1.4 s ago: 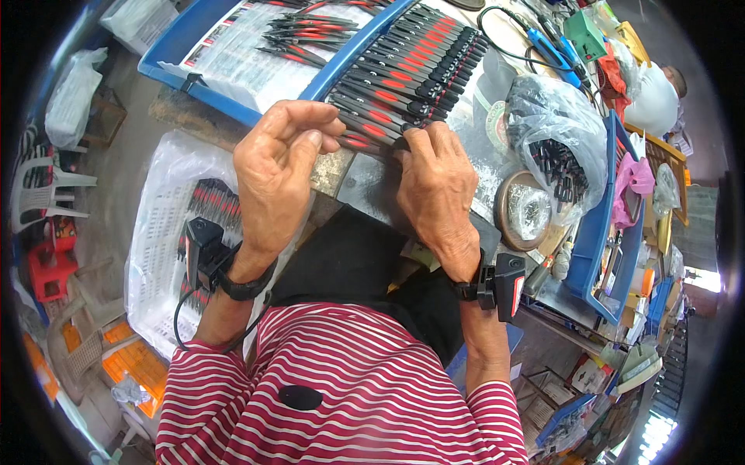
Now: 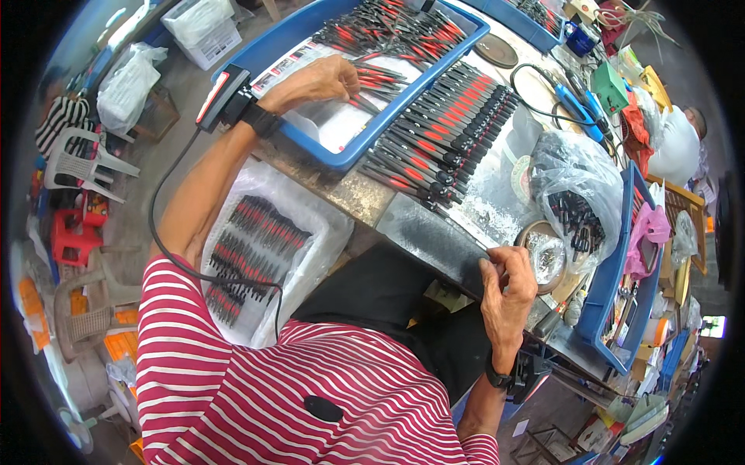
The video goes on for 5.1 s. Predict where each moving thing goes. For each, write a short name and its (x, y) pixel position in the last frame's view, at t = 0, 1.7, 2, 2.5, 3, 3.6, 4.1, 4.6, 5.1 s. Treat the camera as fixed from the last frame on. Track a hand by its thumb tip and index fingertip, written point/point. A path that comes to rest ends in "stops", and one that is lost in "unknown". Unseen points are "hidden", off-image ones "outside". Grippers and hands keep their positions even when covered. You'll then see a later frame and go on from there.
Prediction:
grey and red compass leg: hidden hidden hidden (357, 72) (509, 256) (520, 276) (522, 288) (495, 312) (490, 308)
grey and red compass leg: hidden hidden hidden hidden (613, 312) (554, 332) (534, 310) (500, 313) (493, 309)
left hand: (343, 96)/(351, 90) (339, 98)/(344, 97) (335, 91)/(339, 89) (358, 67)/(361, 64) (508, 260)/(513, 238) (526, 279)/(523, 275) (530, 288)/(527, 282) (520, 281)/(515, 278) (516, 276)/(511, 276)
right hand: (489, 264)/(494, 256) (619, 311)/(619, 308) (612, 310)/(611, 308) (616, 308)/(618, 309) (611, 323)/(626, 302) (546, 337)/(556, 317) (526, 311)/(535, 299) (509, 299)/(530, 271) (504, 293)/(523, 266)

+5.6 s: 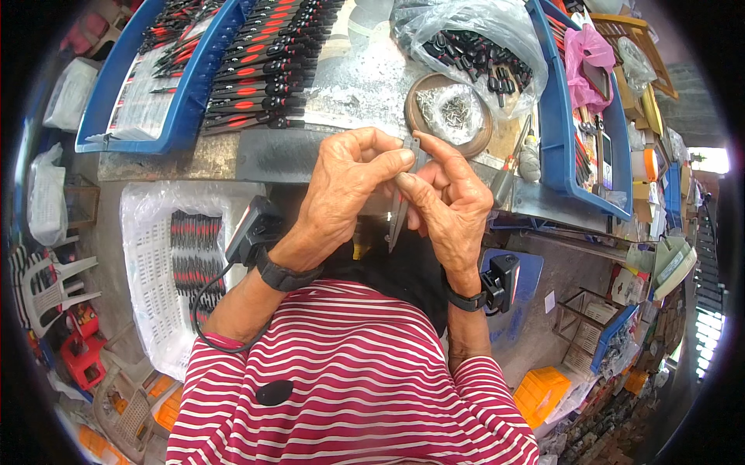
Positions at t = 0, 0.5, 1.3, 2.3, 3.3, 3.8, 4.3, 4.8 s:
grey and red compass leg: (395, 203) (392, 212) (392, 223) (431, 155) (384, 178) (376, 186) (395, 176) (392, 184)
grey and red compass leg: (402, 203) (399, 210) (404, 219) (436, 158) (390, 182) (379, 191) (399, 182) (396, 188)
black plastic compass head: hidden hidden hidden hidden (507, 93) (446, 154) (432, 168) (421, 181)
left hand: (407, 153)/(406, 156) (409, 156)/(405, 161) (424, 182)/(421, 190) (429, 165)/(427, 158) (388, 185)/(385, 178) (396, 191)/(392, 174) (391, 190)/(390, 176) (389, 196)/(388, 185)
right hand: (401, 177)/(416, 137) (399, 183)/(416, 142) (438, 174)/(428, 160) (489, 119)/(478, 116) (503, 97)/(509, 93) (445, 165)/(449, 145) (434, 177)/(433, 154) (424, 191)/(421, 169)

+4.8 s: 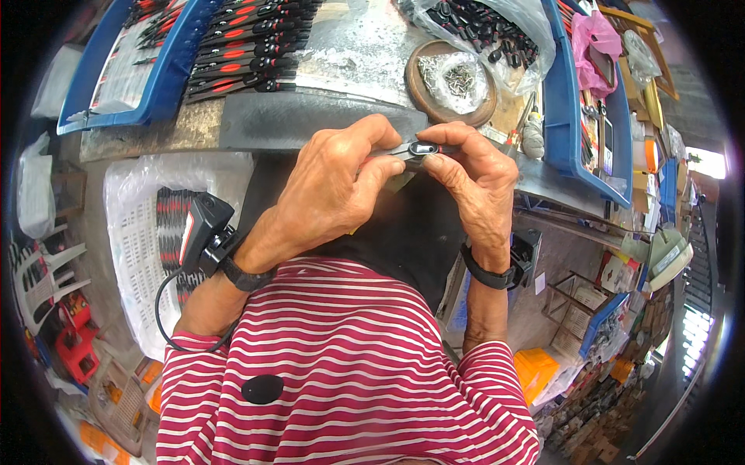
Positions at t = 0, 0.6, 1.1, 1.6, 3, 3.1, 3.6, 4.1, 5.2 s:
grey and red compass leg: (391, 151) (372, 170) (365, 175) hidden hidden hidden hidden hidden hidden
grey and red compass leg: (395, 156) (376, 174) (368, 179) hidden hidden hidden hidden hidden hidden
black plastic compass head: (423, 149) (401, 169) (388, 176) (385, 191) (382, 229) (385, 233) (385, 237) (385, 239) (390, 190)
left hand: (387, 164)/(387, 152) (375, 179)/(372, 166) (363, 189)/(366, 170) (368, 205)/(369, 184) (368, 239)/(361, 224) (369, 242)/(363, 228) (376, 248)/(368, 235) (369, 242)/(368, 233) (372, 199)/(376, 184)
right hand: (425, 160)/(423, 136) (408, 178)/(404, 158) (395, 187)/(398, 169) (392, 194)/(391, 184) (389, 232)/(388, 223) (391, 234)/(388, 227) (390, 238)/(389, 229) (391, 243)/(390, 234) (392, 195)/(393, 184)

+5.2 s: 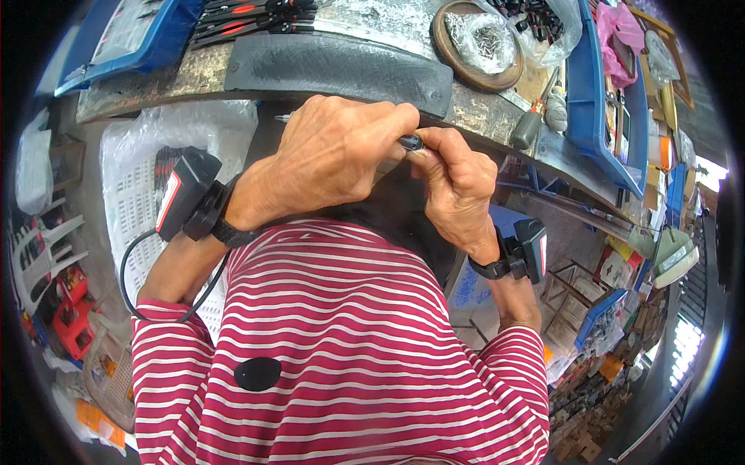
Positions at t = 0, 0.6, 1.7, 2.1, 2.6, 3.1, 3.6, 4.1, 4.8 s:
grey and red compass leg: hidden hidden (386, 90) hidden hidden hidden hidden (405, 88) hidden
grey and red compass leg: hidden hidden (388, 94) hidden hidden hidden hidden (407, 92) hidden
black plastic compass head: (411, 142) (432, 128) (426, 87) (435, 67) (436, 63) (434, 68) (433, 68) (430, 79) (429, 110)
small metal screw: hidden hidden hidden (494, 55) (451, 63) (445, 71) (441, 74) hidden hidden
left hand: (390, 151)/(397, 133) (415, 140)/(418, 119) (403, 100)/(405, 85) (418, 83)/(417, 74) (432, 74)/(427, 67) (428, 81)/(424, 76) (417, 83)/(417, 66) (414, 89)/(413, 83) (431, 110)/(423, 113)
right hand: (413, 149)/(414, 137) (435, 143)/(439, 125) (487, 45)/(486, 45) (505, 50)/(499, 47) (457, 67)/(457, 58) (451, 74)/(453, 64) (447, 78)/(447, 77) (440, 84)/(433, 77) (452, 95)/(432, 95)

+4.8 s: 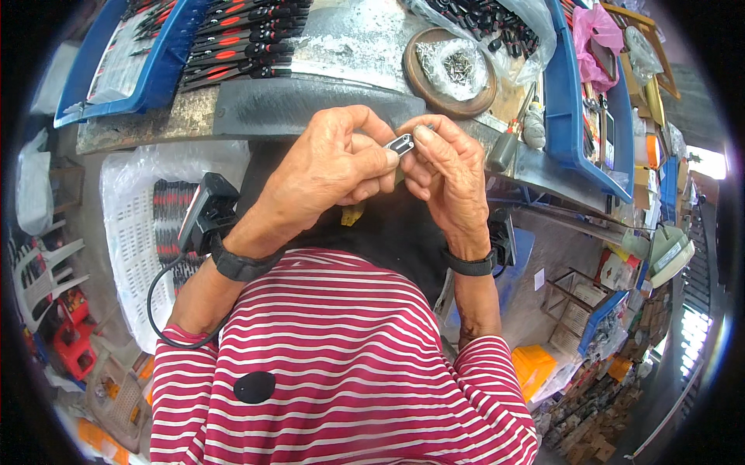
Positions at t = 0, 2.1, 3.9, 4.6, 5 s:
left hand: (401, 147)/(395, 149) (393, 145)/(386, 160) (387, 154)/(383, 148) unknown
right hand: (422, 128)/(404, 130) (417, 135)/(399, 141) (465, 73)/(467, 76) (467, 78)/(472, 80) (469, 75)/(476, 80)

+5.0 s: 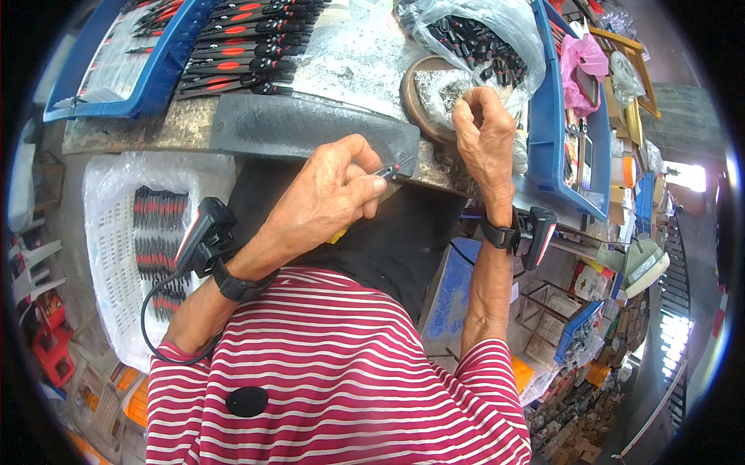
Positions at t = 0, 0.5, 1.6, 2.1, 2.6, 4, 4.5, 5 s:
black plastic compass head: (385, 173) (386, 166) (391, 171) (392, 175) (391, 176) (396, 181) (392, 196) (386, 198)
small metal nut: hidden (461, 108) (420, 182) (411, 173) (398, 177) hidden hidden hidden
left hand: (383, 181)/(378, 175) (386, 175)/(378, 169) (385, 182)/(385, 175) (385, 184)/(384, 180) (380, 182)/(380, 172) (382, 193)/(383, 177) (388, 203)/(387, 198) (388, 204)/(381, 202)
right hand: (462, 104)/(467, 109) (461, 111)/(464, 114) (422, 186)/(425, 175) (420, 176)/(420, 165) (413, 177)/(411, 150) (407, 182)/(422, 154) (424, 180)/(407, 175) (399, 182)/(387, 185)

